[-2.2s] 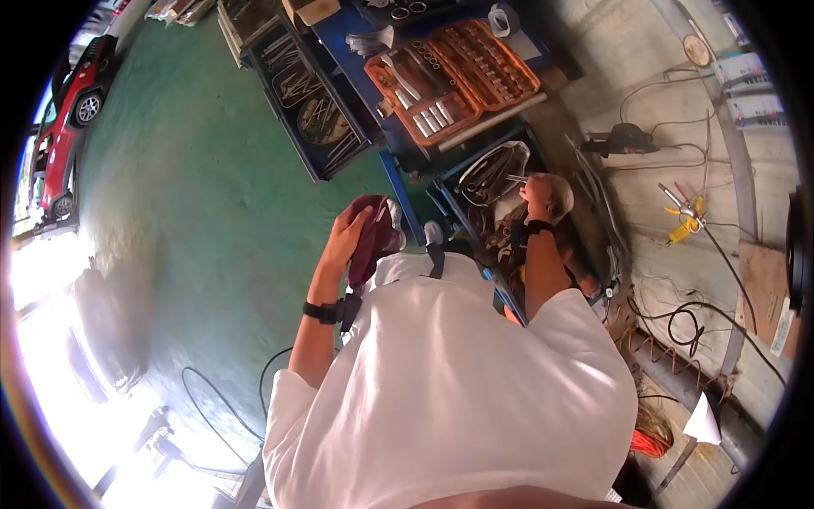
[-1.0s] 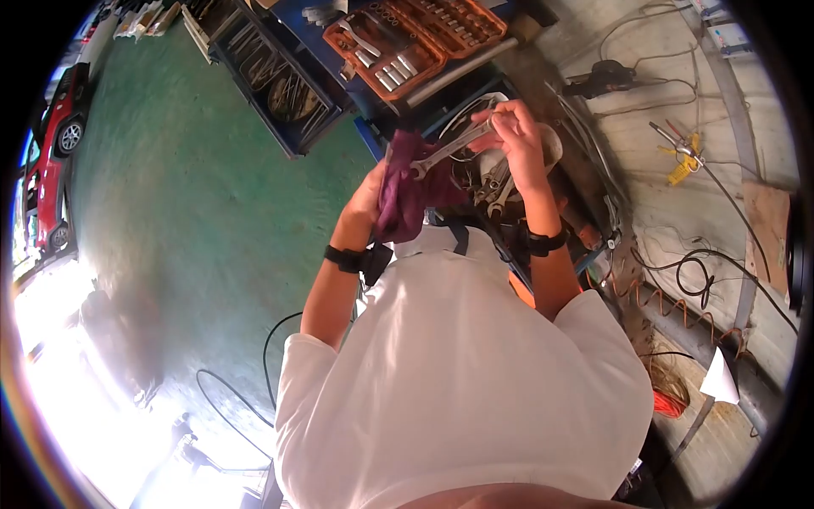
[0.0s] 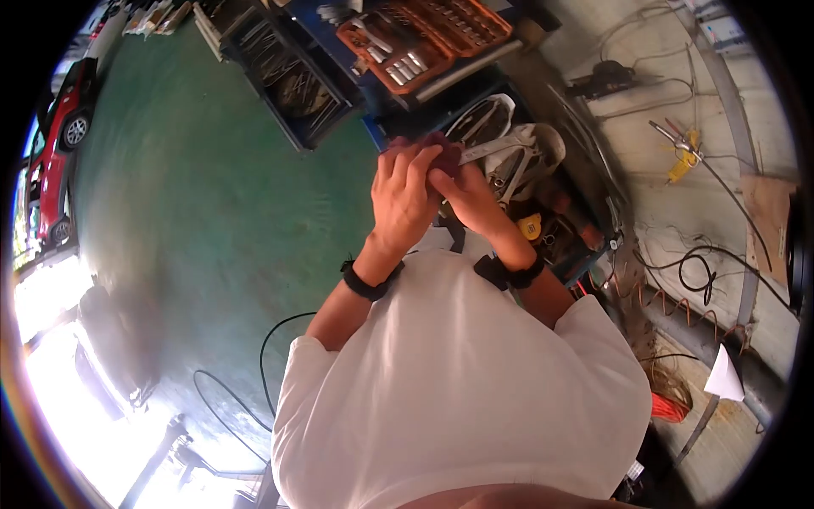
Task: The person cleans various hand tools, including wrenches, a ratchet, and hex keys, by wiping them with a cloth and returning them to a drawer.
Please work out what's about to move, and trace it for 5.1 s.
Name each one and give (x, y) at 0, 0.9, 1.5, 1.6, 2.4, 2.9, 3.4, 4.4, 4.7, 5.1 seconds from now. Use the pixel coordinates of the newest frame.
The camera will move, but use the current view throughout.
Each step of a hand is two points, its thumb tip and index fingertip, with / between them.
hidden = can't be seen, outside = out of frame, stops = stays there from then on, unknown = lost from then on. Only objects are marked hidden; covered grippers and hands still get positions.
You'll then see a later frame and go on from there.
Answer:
maroon cloth: (439, 153) (329, 222) (298, 243) (305, 242) (338, 251) (355, 277) (326, 234) (276, 251) (291, 245) (310, 207)
silver open-end wrench: (483, 150) (290, 208) (264, 226) (271, 223) (313, 183) (218, 249) (249, 244) (281, 247) (294, 247) (300, 252)
left hand: (430, 174)/(437, 146) (269, 213)/(254, 182) (237, 221)/(233, 215) (245, 217)/(241, 210) (310, 210)/(322, 196) (223, 244)/(240, 236) (265, 251)/(264, 229) (312, 283)/(286, 240) (318, 289)/(300, 243) (308, 287)/(280, 233)
right hand: (430, 175)/(423, 150) (343, 230)/(326, 208) (298, 229)/(282, 206) (303, 225)/(290, 206) (329, 221)/(339, 208) (355, 259)/(356, 244) (338, 195)/(368, 204) (276, 276)/(274, 239) (290, 270)/(293, 240) (303, 229)/(304, 209)

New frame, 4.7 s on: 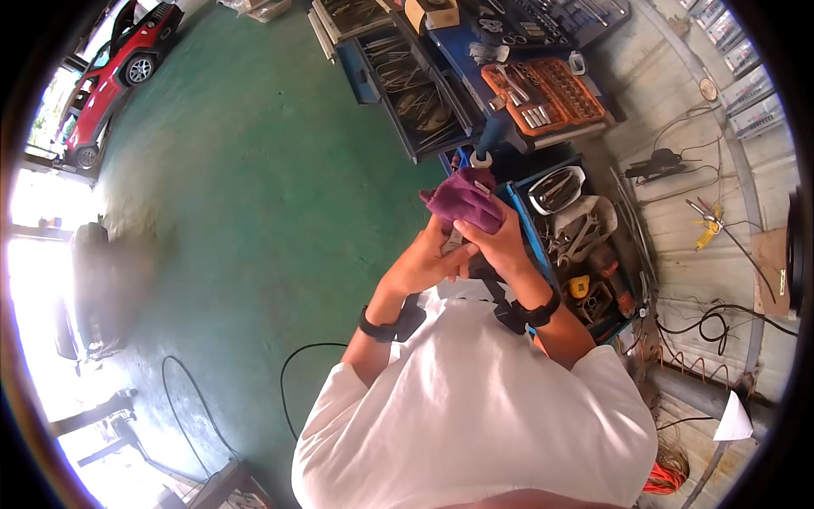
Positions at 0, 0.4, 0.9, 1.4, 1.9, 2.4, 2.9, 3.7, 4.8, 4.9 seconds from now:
maroon cloth: (464, 201) (494, 174) (460, 198) (480, 201) (487, 218) (494, 231) (491, 201) (484, 242) (461, 302) (467, 294)
silver open-end wrench: (466, 204) (465, 213) (462, 210) (473, 230) (475, 238) (463, 255) (446, 209) (434, 252) (433, 331) (421, 338)
left hand: (476, 250)/(468, 204) (463, 247)/(446, 190) (462, 248)/(454, 200) (477, 261)/(463, 206) (472, 266)/(460, 213) (453, 285)/(451, 229) (437, 255)/(438, 221) (440, 257)/(454, 247) (431, 339)/(432, 339) (423, 341)/(424, 341)
right hand: (458, 222)/(460, 200) (484, 189)/(479, 178) (474, 202)/(452, 188) (486, 202)/(473, 193) (501, 206)/(483, 197) (498, 242)/(488, 215) (496, 205)/(486, 184) (489, 261)/(480, 237) (481, 320)/(465, 308) (489, 310)/(474, 297)

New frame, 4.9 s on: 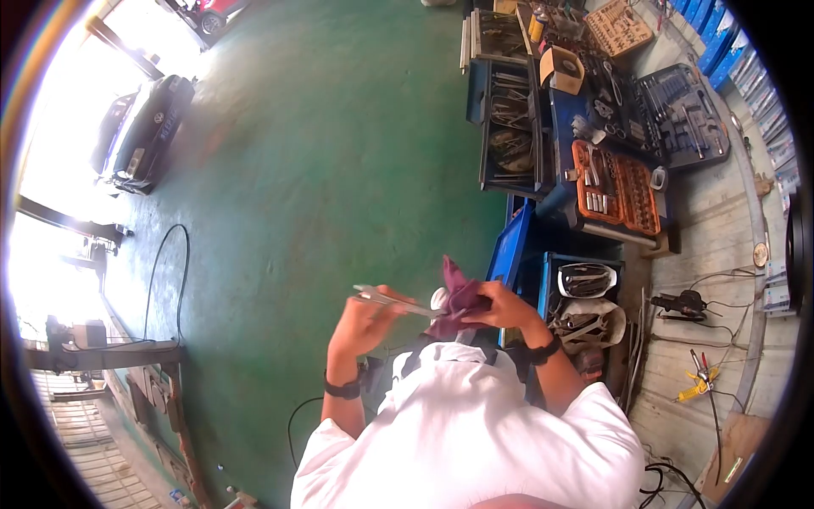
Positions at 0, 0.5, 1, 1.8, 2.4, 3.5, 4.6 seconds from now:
maroon cloth: (457, 300) (470, 280) (485, 291) (486, 305) (518, 316) (532, 322) (480, 379)
silver open-end wrench: (399, 303) (439, 281) (457, 275) (468, 283) (479, 275) (500, 327) (448, 383)
left hand: (400, 305)/(400, 307) (441, 285)/(446, 287) (462, 280)/(466, 284) (471, 286)/(478, 297) (486, 283)/(489, 296) (505, 336)/(493, 328) (449, 395)/(447, 388)
right hand: (466, 324)/(461, 307) (472, 327)/(472, 286) (479, 328)/(486, 300) (478, 342)/(476, 314) (496, 340)/(507, 325) (525, 336)/(525, 321) (473, 392)/(474, 381)

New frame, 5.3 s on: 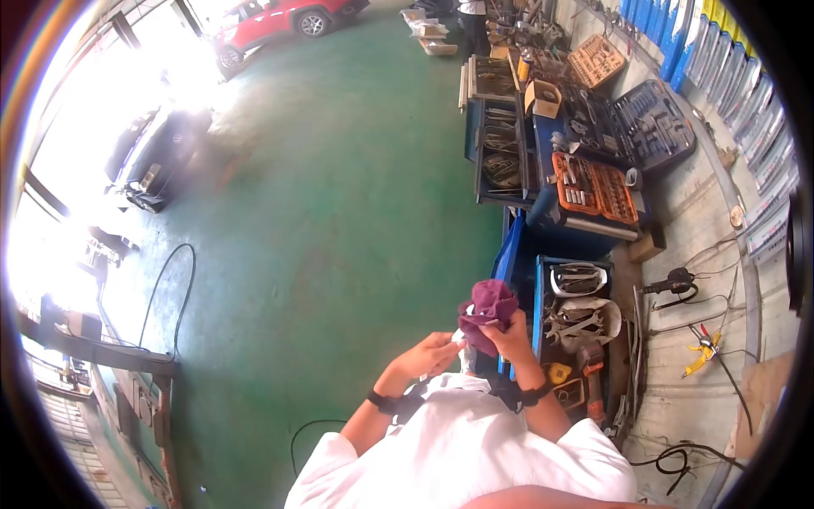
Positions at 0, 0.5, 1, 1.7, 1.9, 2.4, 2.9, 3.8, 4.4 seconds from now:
maroon cloth: (488, 314) (536, 289) (508, 296) (486, 304) (487, 302) (482, 309) (513, 264) (478, 296) (515, 289)
silver open-end wrench: (458, 338) (491, 315) (476, 322) (442, 304) (443, 308) (453, 283) (462, 289) (449, 324) (474, 313)
left hand: (463, 340)/(452, 355) (489, 320)/(479, 338) (479, 332)/(468, 323) (459, 295)/(458, 301) (468, 297)/(465, 300) (467, 276)/(462, 285) (463, 288)/(468, 303) (454, 332)/(444, 324) (470, 317)/(457, 327)
right hand: (479, 322)/(480, 315) (522, 300)/(520, 295) (502, 308)/(503, 297) (481, 314)/(484, 307) (482, 314)/(482, 304) (475, 330)/(473, 318) (503, 290)/(503, 282) (472, 324)/(479, 309) (502, 306)/(522, 273)

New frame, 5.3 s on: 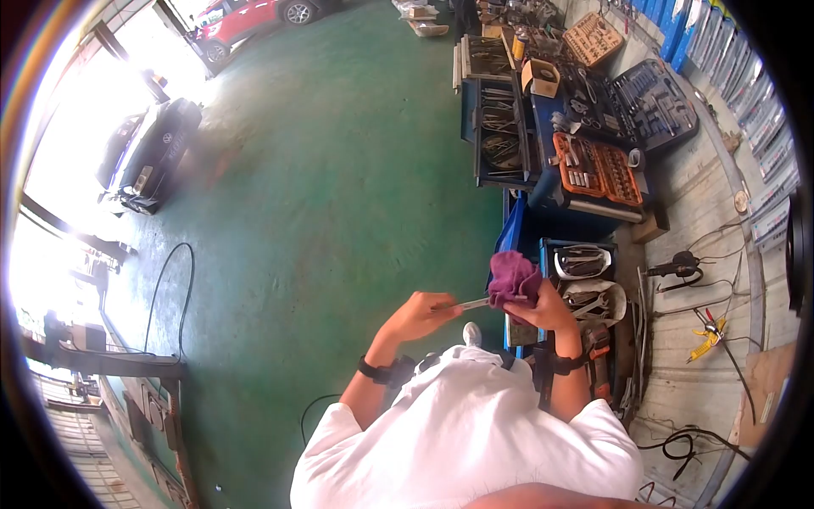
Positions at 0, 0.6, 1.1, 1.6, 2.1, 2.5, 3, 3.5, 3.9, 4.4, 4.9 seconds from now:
maroon cloth: (513, 279) (525, 274) (480, 293) (477, 295) (464, 309) (464, 327) (475, 346) (448, 346) (435, 357) (448, 358) (472, 349)
silver open-end wrench: (466, 305) (420, 300) (478, 299) (458, 308) (451, 320) (450, 334) (433, 353) (398, 359) (400, 370) (411, 373) (434, 363)
left hand: (460, 308)/(455, 312) (412, 308)/(406, 309) (465, 310)/(464, 309) (445, 318)/(442, 318) (434, 330)/(431, 332) (436, 341)/(434, 342) (416, 356)/(413, 357) (382, 369)/(381, 368) (386, 378)/(386, 377) (399, 379)/(399, 377) (421, 372)/(424, 371)
right hand: (507, 300)/(506, 284) (519, 305)/(516, 290) (479, 320)/(472, 291) (468, 312)/(469, 284) (456, 327)/(458, 301) (455, 340)/(462, 315) (461, 363)/(467, 345) (441, 361)/(445, 345) (428, 367)/(431, 356) (441, 367)/(442, 356) (462, 355)/(464, 335)

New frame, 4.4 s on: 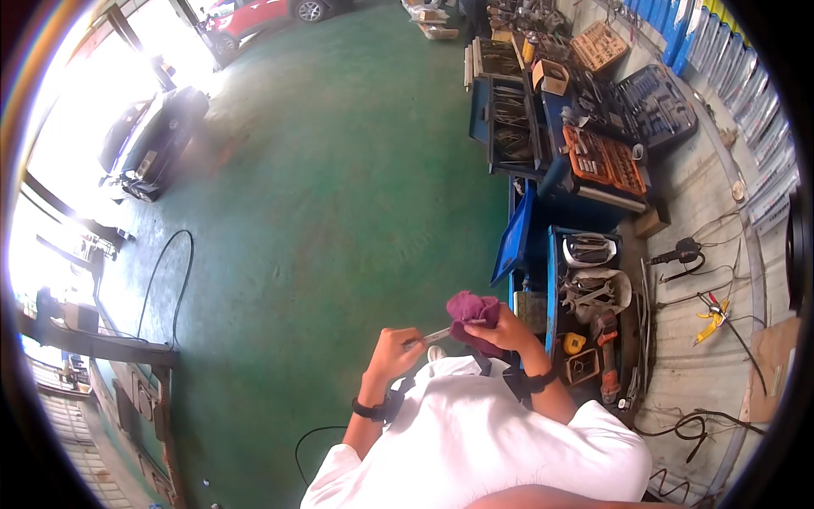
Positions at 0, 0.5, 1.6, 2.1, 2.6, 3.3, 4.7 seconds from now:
maroon cloth: (474, 319) (499, 308) (505, 279) (477, 304) (434, 320) (421, 322) (447, 342)
silver open-end wrench: (434, 337) (458, 326) (469, 313) (448, 322) (435, 320) (443, 365) (423, 312)
left hand: (422, 343)/(421, 343) (445, 336)/(447, 336) (457, 328)/(465, 326) (436, 339)/(443, 335) (417, 337)/(417, 314) (450, 368)/(451, 365) (417, 305)/(428, 320)
right hand: (467, 328)/(467, 317) (490, 314)/(490, 295) (505, 284)/(512, 264) (465, 310)/(468, 291) (427, 345)/(430, 333) (435, 372)/(442, 354) (433, 365)/(443, 351)

